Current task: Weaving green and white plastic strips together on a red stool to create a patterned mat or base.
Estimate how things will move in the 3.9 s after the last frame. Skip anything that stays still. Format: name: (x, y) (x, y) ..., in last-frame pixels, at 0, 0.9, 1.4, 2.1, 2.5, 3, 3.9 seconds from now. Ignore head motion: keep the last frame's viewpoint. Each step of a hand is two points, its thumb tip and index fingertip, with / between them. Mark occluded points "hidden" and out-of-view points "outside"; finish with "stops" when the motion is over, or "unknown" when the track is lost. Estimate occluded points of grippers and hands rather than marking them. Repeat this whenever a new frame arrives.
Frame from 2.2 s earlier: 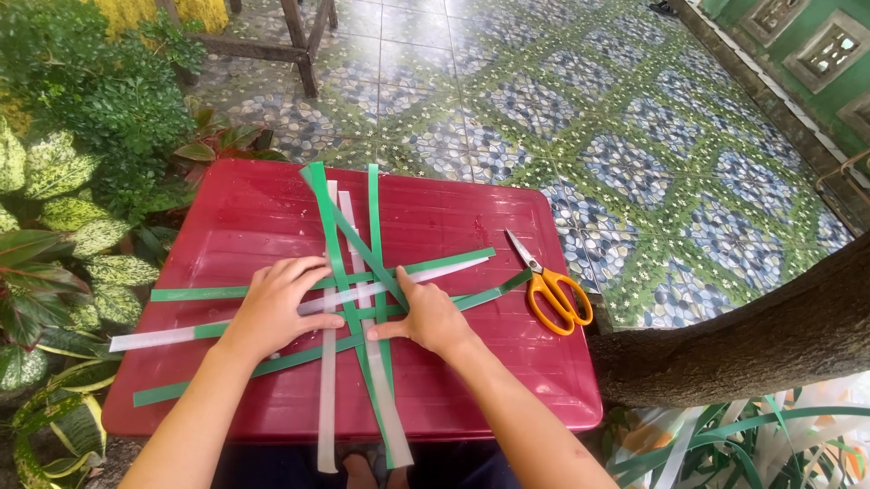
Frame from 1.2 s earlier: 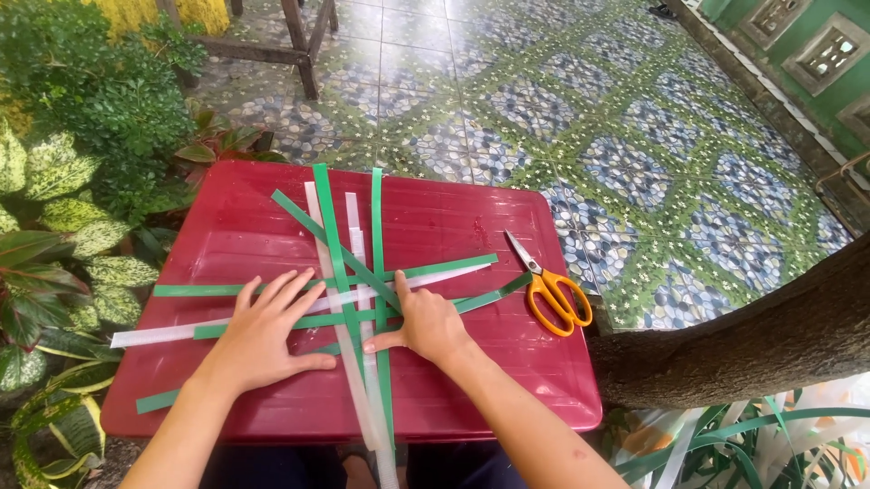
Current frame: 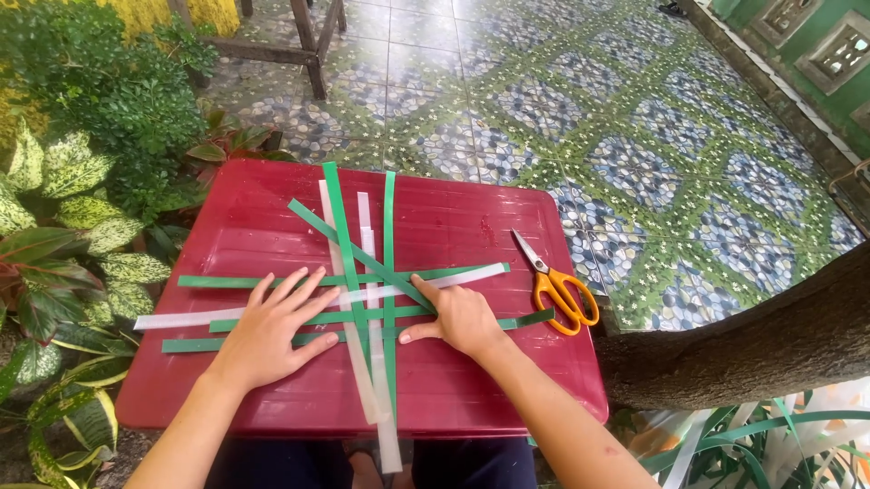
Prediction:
short dark green plastic strip: (362, 257) (368, 246) (367, 247) (369, 239) (372, 239) (377, 238) (456, 247)
left hand: (337, 340)/(341, 291) (339, 335)/(334, 302) (355, 337)/(343, 295) (357, 334)/(350, 292) (359, 332)/(353, 292) (362, 331)/(354, 292) (374, 343)/(369, 290)
right hand: (401, 342)/(417, 281) (402, 339)/(429, 297) (405, 335)/(429, 296) (400, 331)/(429, 294) (401, 326)/(431, 300) (407, 318)/(434, 286) (398, 352)/(406, 336)

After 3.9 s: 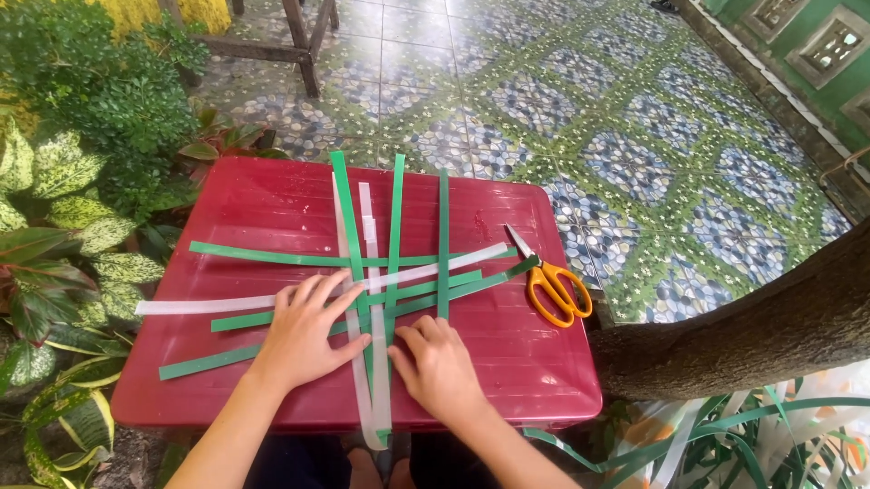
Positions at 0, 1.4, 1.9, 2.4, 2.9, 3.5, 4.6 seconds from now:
woven green and white plastic strips: (368, 292) (368, 291) (371, 294) (374, 306) (373, 313) (375, 312) (377, 298)
left hand: (370, 339)/(364, 287) (364, 345)/(362, 288) (362, 344)/(364, 290) (367, 360)/(367, 303) (350, 362)/(353, 296) (362, 364)/(362, 296) (366, 367)/(370, 325)
right hand: (394, 347)/(401, 331) (401, 324)/(402, 280) (397, 331)/(395, 279) (398, 344)/(398, 293) (399, 349)/(401, 300) (399, 349)/(401, 301) (379, 386)/(381, 343)

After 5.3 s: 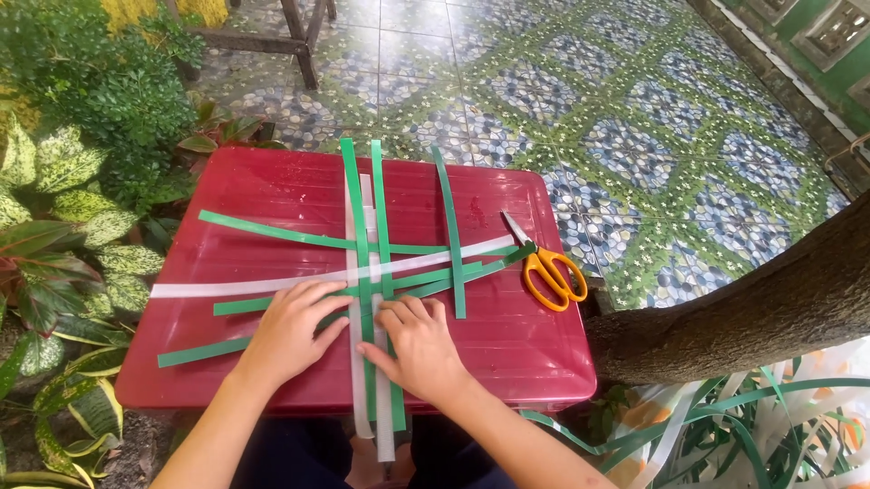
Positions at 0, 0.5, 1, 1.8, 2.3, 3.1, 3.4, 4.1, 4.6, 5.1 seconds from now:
woven green and white plastic strips: (370, 281) (365, 281) (362, 281) (358, 284) (359, 286) (360, 300) stops
short dark green plastic strip: (453, 231) (453, 231) (453, 231) (416, 216) (384, 203) stops
left hand: (345, 321)/(354, 302) (348, 324)/(349, 314) (349, 327)/(352, 312) (356, 328)/(337, 281) (361, 328)/(342, 286) (340, 341)/(343, 299) (331, 364)/(338, 306) (321, 327)/(331, 316) (332, 321)/(341, 304) (333, 322)/(334, 292)
right hand: (361, 349)/(378, 324) (378, 348)/(378, 334) (378, 344)/(374, 312) (384, 326)/(376, 275) (363, 327)/(370, 271) (395, 334)/(371, 308) (392, 326)/(383, 313) (385, 334)/(403, 329) (390, 324)/(388, 292) (381, 318)/(385, 287)

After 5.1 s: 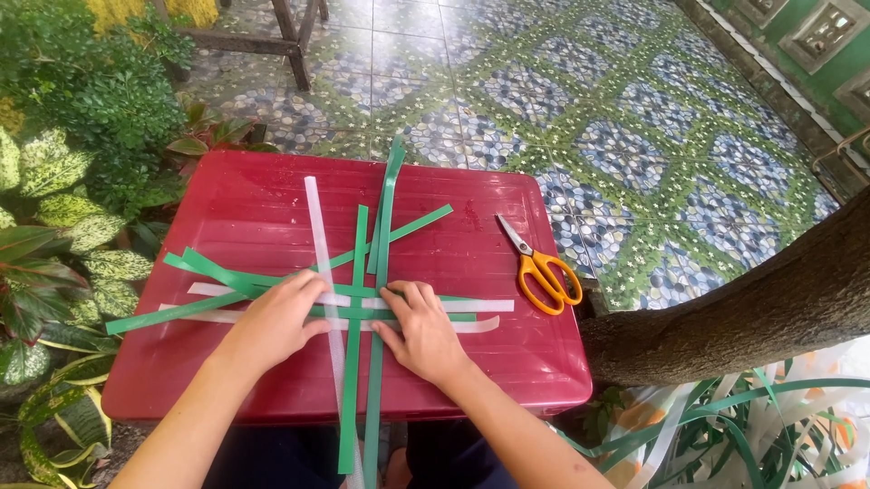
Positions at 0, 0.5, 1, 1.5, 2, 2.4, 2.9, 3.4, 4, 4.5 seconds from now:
left hand: (327, 329)/(328, 299) (328, 337)/(329, 297) (331, 336)/(336, 296) (334, 335)/(338, 294) (337, 334)/(340, 294) (338, 335)/(340, 296) (345, 336)/(347, 297) stops
right hand: (376, 325)/(380, 294) (376, 327)/(379, 295) (375, 326)/(378, 294) (374, 326)/(378, 294) (374, 326)/(378, 294) (375, 326)/(379, 292) (395, 345)/(391, 292) (386, 346)/(384, 292) stops

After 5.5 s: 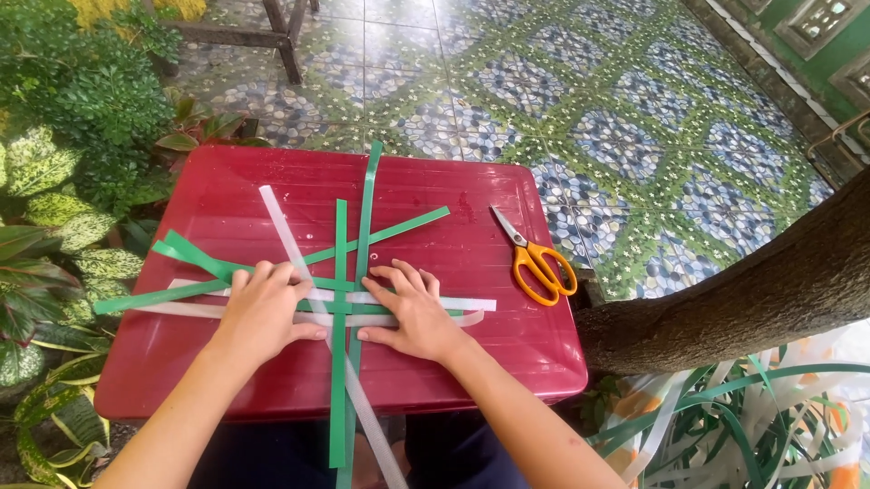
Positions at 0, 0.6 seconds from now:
left hand: (320, 336)/(306, 290) (319, 331)/(339, 270)

